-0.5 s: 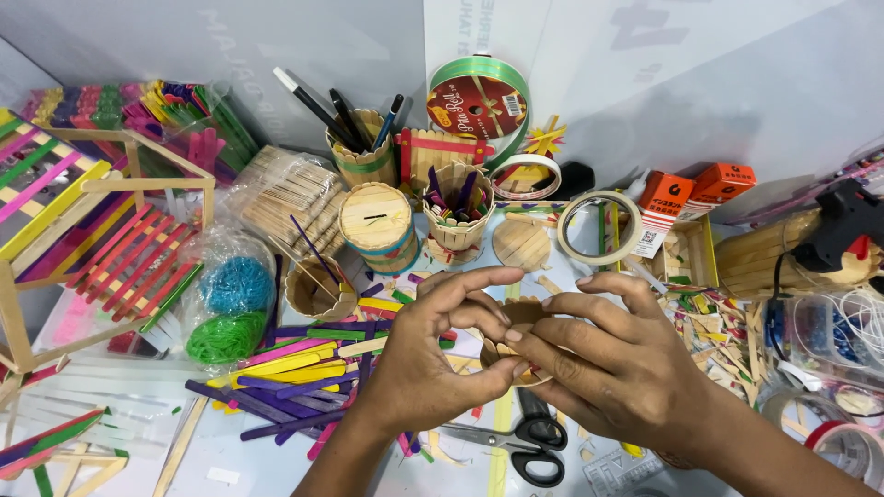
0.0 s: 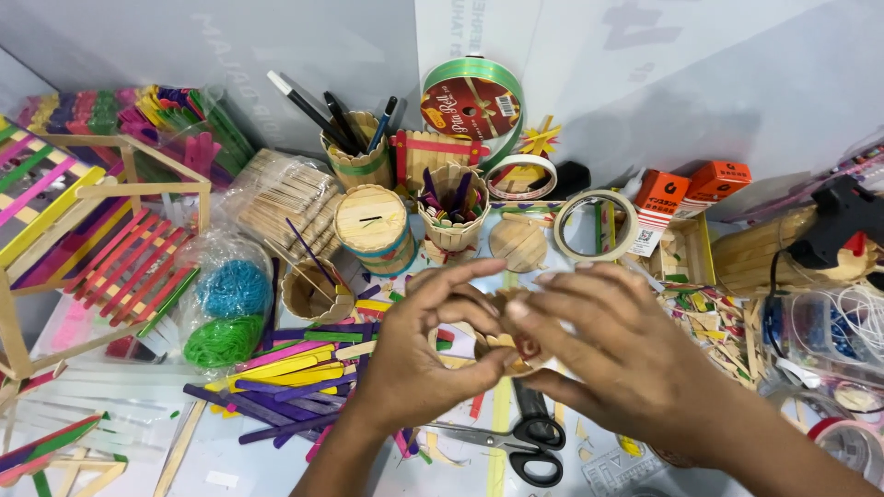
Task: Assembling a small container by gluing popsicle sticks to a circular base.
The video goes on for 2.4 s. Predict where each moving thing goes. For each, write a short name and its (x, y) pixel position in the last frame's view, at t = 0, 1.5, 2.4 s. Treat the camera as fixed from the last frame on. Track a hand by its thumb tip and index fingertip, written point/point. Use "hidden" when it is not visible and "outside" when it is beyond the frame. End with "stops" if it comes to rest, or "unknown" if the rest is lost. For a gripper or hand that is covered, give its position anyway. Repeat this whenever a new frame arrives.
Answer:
small round popsicle-stick container: (515, 334) (498, 304) (525, 344)
left hand: (520, 357)/(506, 261) (495, 330)/(466, 253) (518, 367)/(513, 266)
right hand: (520, 381)/(517, 315) (567, 378)/(573, 382) (552, 341)/(543, 328)

